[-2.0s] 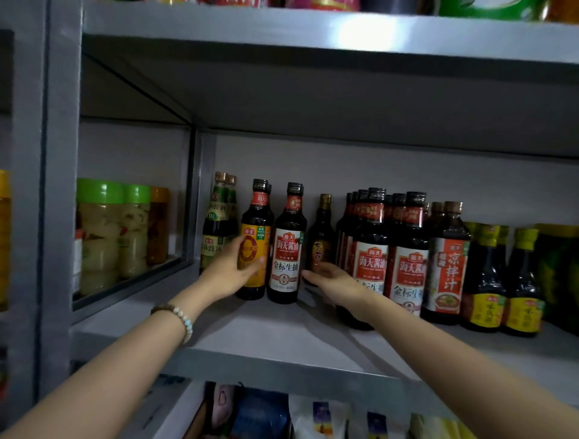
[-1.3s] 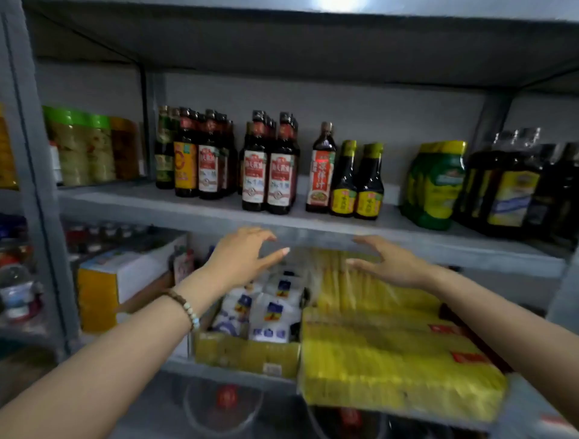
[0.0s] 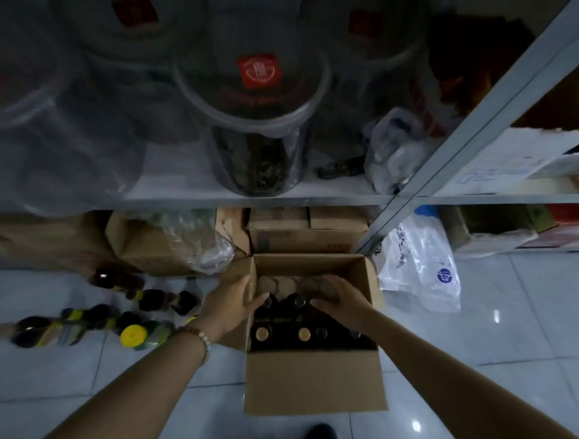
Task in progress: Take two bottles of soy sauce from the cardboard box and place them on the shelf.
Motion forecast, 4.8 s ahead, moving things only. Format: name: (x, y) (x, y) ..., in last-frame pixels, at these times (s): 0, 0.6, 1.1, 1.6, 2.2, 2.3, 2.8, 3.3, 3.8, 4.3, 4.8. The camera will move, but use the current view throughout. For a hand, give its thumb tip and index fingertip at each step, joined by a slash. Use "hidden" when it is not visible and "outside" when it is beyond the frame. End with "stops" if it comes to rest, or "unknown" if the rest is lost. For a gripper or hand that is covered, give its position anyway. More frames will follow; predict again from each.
yellow-label dark soy sauce bottle: (268, 307) (270, 306) (280, 287) (287, 281) hidden hidden hidden hidden hidden hidden hidden
red-and-white-label soy sauce bottle: (297, 307) (296, 306) (305, 293) (336, 281) hidden hidden hidden hidden hidden hidden hidden
left hand: (266, 292)/(253, 273) (272, 300)/(273, 286) (290, 281)/(287, 270) (297, 261)/(293, 252) unknown
right hand: (310, 301)/(319, 276) (294, 309)/(296, 292) (304, 285)/(306, 280) (333, 268)/(340, 262) unknown

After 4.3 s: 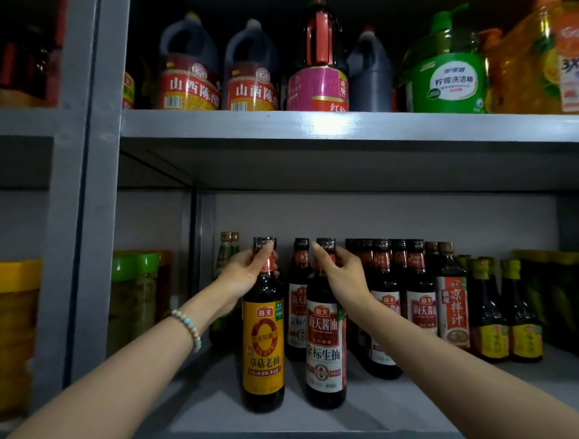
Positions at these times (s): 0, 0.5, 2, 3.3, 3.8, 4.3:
yellow-label dark soy sauce bottle: (263, 330) (267, 330) (268, 312) (268, 310) (275, 316) (275, 316)
red-and-white-label soy sauce bottle: (326, 329) (324, 329) (304, 312) (306, 310) (310, 314) (310, 314)
left hand: (272, 242)/(273, 255) (278, 264)/(270, 252) (277, 336)/(261, 296) (275, 327)/(246, 292) (442, 422)/(371, 367) outside
right hand: (313, 244)/(312, 251) (311, 269)/(312, 266) (299, 327)/(309, 304) (304, 331)/(317, 308) (507, 397)/(479, 345) outside

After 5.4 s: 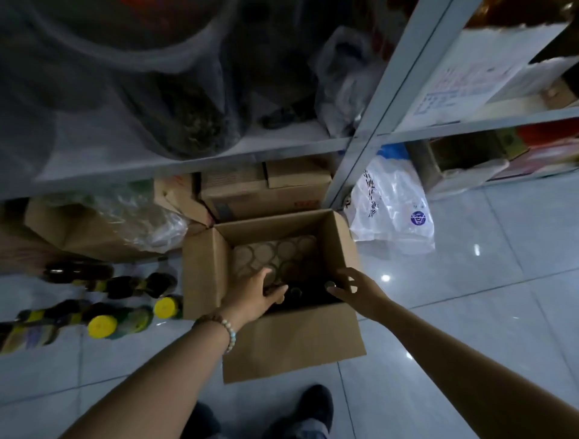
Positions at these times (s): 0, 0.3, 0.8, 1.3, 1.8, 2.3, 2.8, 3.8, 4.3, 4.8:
yellow-label dark soy sauce bottle: (295, 294) (296, 293) (295, 289) (284, 260) (285, 262) (157, 0) hidden hidden hidden hidden
red-and-white-label soy sauce bottle: (329, 289) (331, 288) (325, 287) (315, 260) (318, 268) (475, 55) hidden hidden hidden hidden
left hand: (288, 283)/(272, 264) (307, 291)/(298, 277) (304, 289)/(305, 284) (294, 261)/(291, 255) (293, 257)/(288, 247) outside unknown
right hand: (328, 289)/(336, 271) (321, 289)/(326, 273) (317, 286)/(320, 275) (304, 255)/(309, 250) (314, 262)/(320, 255) outside unknown

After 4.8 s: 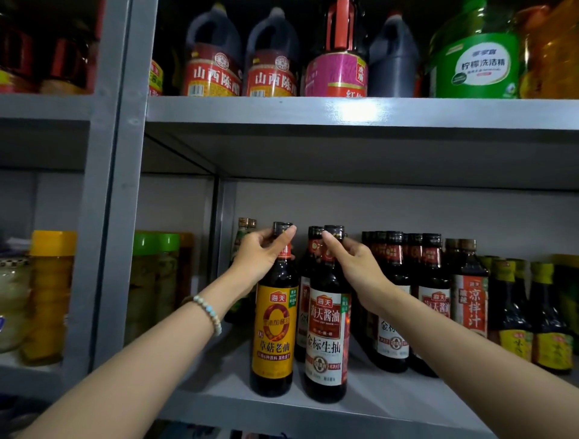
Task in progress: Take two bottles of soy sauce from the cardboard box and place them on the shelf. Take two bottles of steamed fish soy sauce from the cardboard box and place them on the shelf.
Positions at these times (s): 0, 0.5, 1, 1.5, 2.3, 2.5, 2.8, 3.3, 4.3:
yellow-label dark soy sauce bottle: (275, 316) (275, 315) (272, 310) (273, 306) stops
red-and-white-label soy sauce bottle: (329, 320) (328, 320) (316, 315) (315, 311) (315, 308) (319, 315) stops
left hand: (296, 229)/(293, 230) (293, 327)/(261, 284) (286, 321)/(269, 288) (287, 317)/(272, 288) (283, 317)/(250, 294) (303, 344)/(274, 308) (448, 436)/(396, 369) outside unknown
right hand: (324, 232)/(316, 242) (311, 325)/(332, 283) (305, 328)/(324, 294) (302, 323)/(323, 293) (310, 323)/(331, 295) (357, 339)/(374, 306) (500, 410)/(493, 353) outside unknown

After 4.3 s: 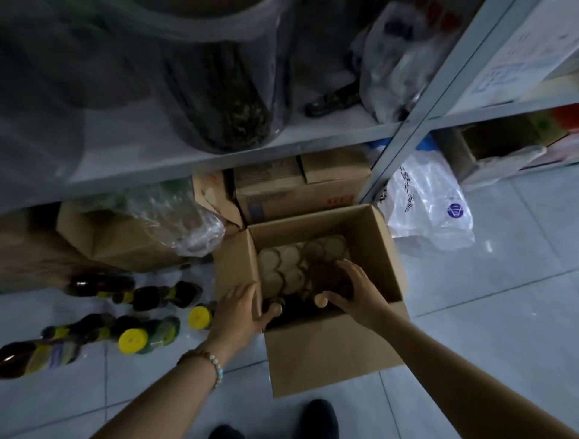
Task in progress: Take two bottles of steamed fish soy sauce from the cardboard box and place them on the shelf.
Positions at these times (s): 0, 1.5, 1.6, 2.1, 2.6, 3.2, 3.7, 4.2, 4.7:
green-label steamed fish soy sauce bottle: (276, 306) (280, 256) (276, 232) hidden hidden hidden hidden hidden hidden
green-label steamed fish soy sauce bottle: (319, 300) (348, 264) (367, 245) hidden hidden hidden hidden hidden hidden
left hand: (278, 302)/(258, 279) (285, 245)/(278, 235) (278, 207)/(264, 197) unknown
right hand: (323, 292)/(336, 259) (350, 260)/(364, 244) (370, 239)/(394, 217) unknown

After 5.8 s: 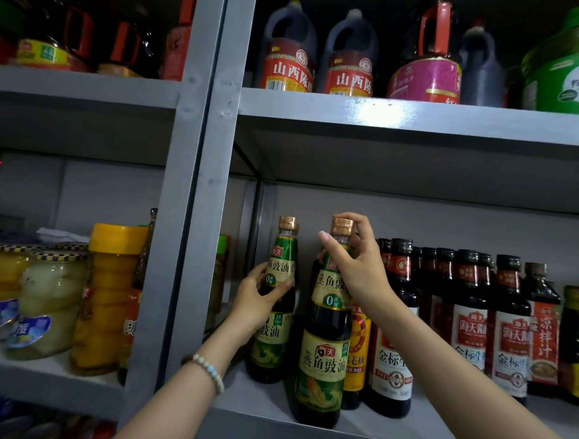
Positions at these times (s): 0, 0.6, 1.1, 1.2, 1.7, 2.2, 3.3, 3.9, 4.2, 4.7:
green-label steamed fish soy sauce bottle: (275, 306) (283, 291) (283, 287) (283, 285) (282, 286) (282, 285) hidden hidden hidden hidden
green-label steamed fish soy sauce bottle: (327, 328) (325, 327) (325, 328) (324, 327) (324, 328) (323, 328) (287, 318) (283, 303) (281, 297) (280, 294)
left hand: (292, 278)/(278, 258) (297, 295)/(282, 271) (293, 312)/(279, 295) (294, 312)/(279, 295) (293, 311)/(279, 292) (283, 295)/(279, 291) (296, 323)/(280, 296) (292, 306)/(274, 285) (288, 299)/(272, 280) (286, 298)/(273, 280)
right hand: (320, 234)/(331, 218) (320, 238)/(329, 220) (318, 237)/(330, 220) (320, 238)/(329, 220) (318, 236)/(329, 219) (318, 236)/(329, 219) (284, 226)/(293, 215) (336, 260)/(346, 222) (339, 266)/(344, 226) (339, 265)/(343, 228)

